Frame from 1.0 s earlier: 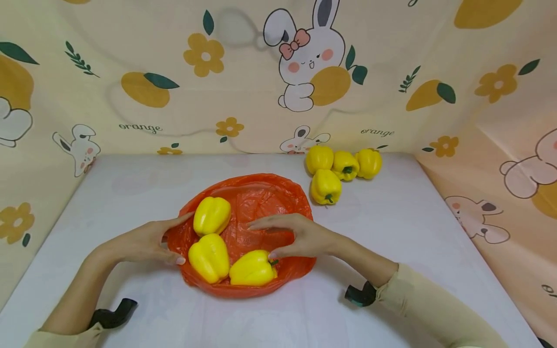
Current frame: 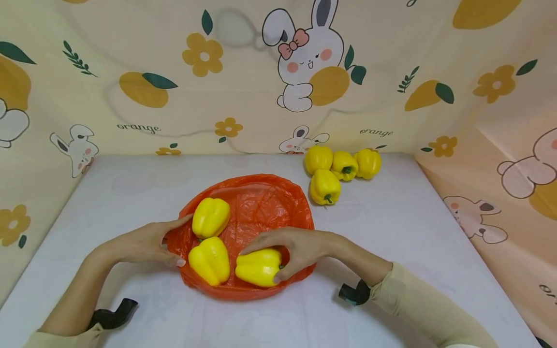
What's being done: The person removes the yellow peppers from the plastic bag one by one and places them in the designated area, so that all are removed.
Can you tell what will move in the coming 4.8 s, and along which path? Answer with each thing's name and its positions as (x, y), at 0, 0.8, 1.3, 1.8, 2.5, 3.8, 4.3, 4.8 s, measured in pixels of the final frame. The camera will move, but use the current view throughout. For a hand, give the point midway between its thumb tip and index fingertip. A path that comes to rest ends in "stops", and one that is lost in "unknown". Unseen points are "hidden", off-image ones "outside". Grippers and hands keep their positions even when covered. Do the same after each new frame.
yellow bell pepper: (259, 268) (286, 227) (316, 206) (341, 188) (358, 182) (351, 189) stops
right hand: (263, 265) (292, 224) (322, 202) (347, 184) (364, 176) (361, 178) (348, 175) (314, 187)

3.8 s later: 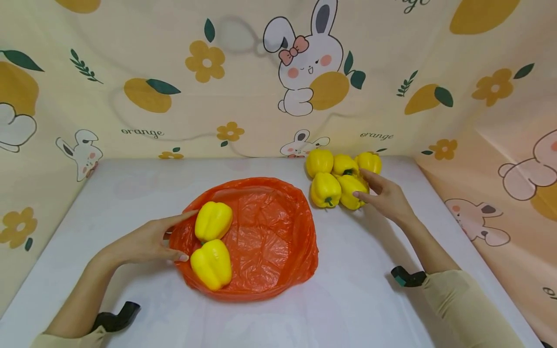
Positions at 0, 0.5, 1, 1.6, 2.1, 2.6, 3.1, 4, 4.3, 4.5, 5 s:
yellow bell pepper: (213, 221) (213, 221) (213, 221) (213, 221) (213, 221) (213, 220) (215, 217) (236, 211) (249, 207) (260, 201) (295, 186)
right hand: (361, 180) (348, 177) (315, 189) (271, 208) (244, 216) (227, 217) (219, 213) (244, 208) (257, 204) (268, 199) (304, 184)

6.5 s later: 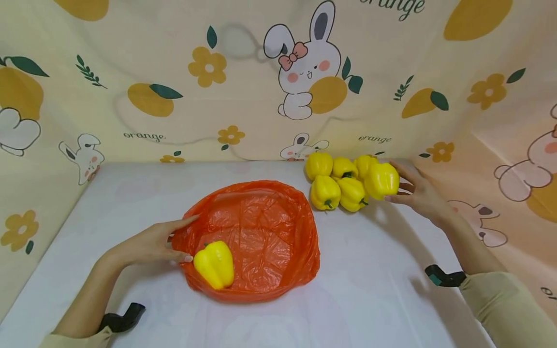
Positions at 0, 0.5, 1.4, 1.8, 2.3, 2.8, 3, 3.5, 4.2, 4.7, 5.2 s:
yellow bell pepper: (381, 181) (383, 190) (377, 195) stops
right hand: (391, 178) (392, 187) (385, 192) (385, 187) (368, 187) (346, 198) (334, 204) (301, 214) (252, 243) (229, 260) (220, 262)

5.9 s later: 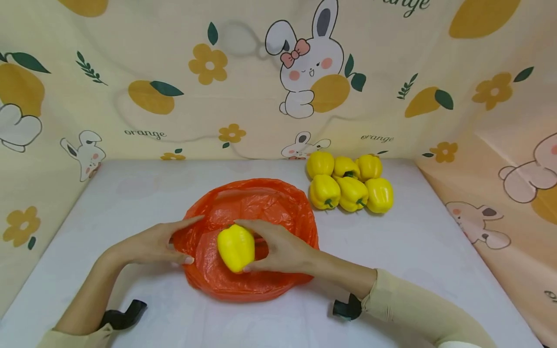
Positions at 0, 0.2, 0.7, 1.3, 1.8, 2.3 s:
yellow bell pepper: (236, 247) (246, 240) (276, 219) (316, 208) (340, 210) (341, 221)
right hand: (242, 245) (254, 237) (286, 217) (327, 208) (351, 210) (353, 220)

